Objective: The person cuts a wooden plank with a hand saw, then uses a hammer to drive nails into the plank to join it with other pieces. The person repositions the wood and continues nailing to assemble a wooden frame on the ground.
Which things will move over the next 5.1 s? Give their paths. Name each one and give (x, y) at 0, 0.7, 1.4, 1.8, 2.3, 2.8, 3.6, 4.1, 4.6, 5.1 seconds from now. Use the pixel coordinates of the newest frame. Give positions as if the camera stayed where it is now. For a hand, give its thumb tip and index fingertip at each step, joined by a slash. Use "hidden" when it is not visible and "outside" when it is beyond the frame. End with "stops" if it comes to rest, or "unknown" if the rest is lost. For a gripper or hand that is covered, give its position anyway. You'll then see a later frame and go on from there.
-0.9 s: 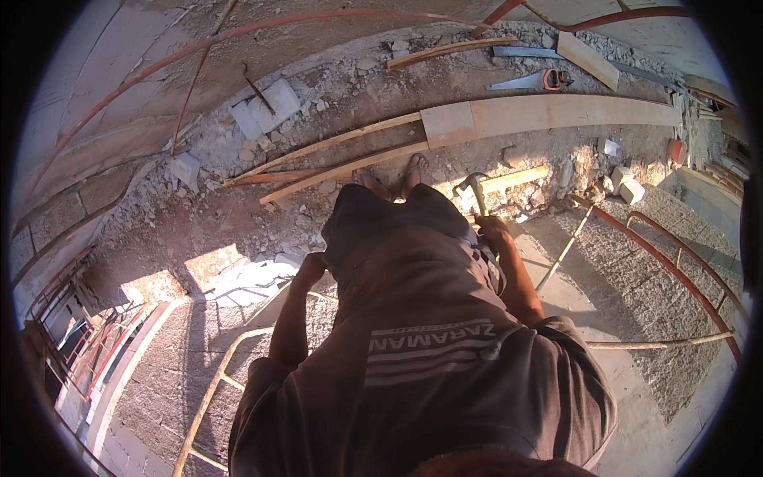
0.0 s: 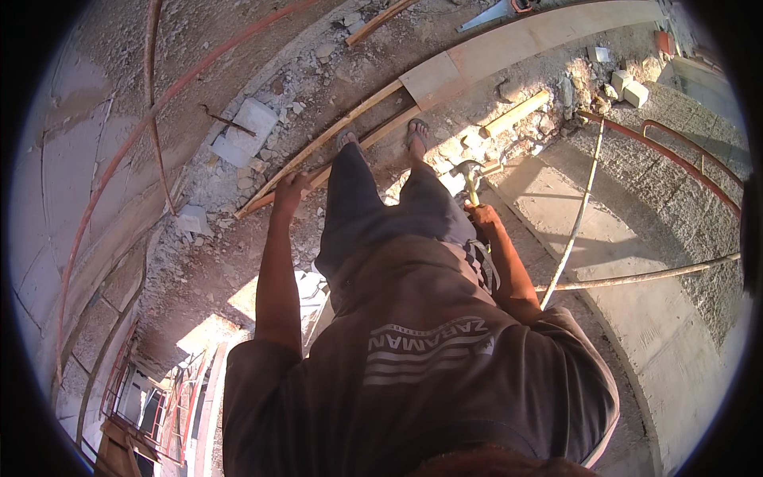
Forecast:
claw hammer with yellow-green handle: (473, 193) (451, 173) (457, 163) (441, 107) (434, 61) stops
left hand: (305, 172)/(308, 180) (300, 192)/(302, 194) (288, 178)/(290, 180) (285, 149)/(288, 148) (348, 133)/(339, 132) unknown
right hand: (466, 202)/(469, 215) (444, 188)/(444, 194) (448, 168)/(447, 174) (432, 124)/(433, 123) (434, 77)/(437, 62) stops

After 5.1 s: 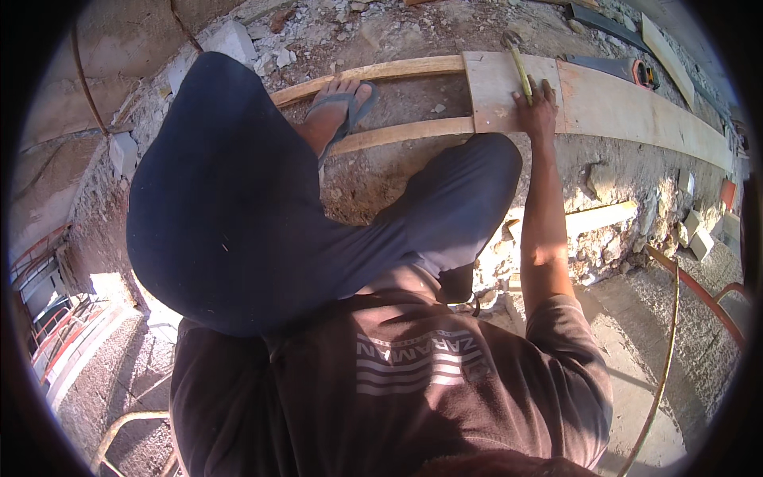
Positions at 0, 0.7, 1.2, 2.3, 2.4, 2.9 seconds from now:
claw hammer with yellow-green handle: (521, 70) (478, 37) (482, 50) (540, 39) (546, 27) (528, 26)
left hand: (367, 104)/(359, 83) (354, 108)/(358, 90) (362, 111)/(357, 105) (460, 92)/(467, 77) (461, 88)/(467, 77) (464, 84)/(466, 74)
right hand: (513, 94)/(528, 76) (484, 56)/(494, 52) (488, 71)/(497, 61) (533, 60)/(539, 63) (549, 49)/(553, 50) (546, 22)/(548, 25)

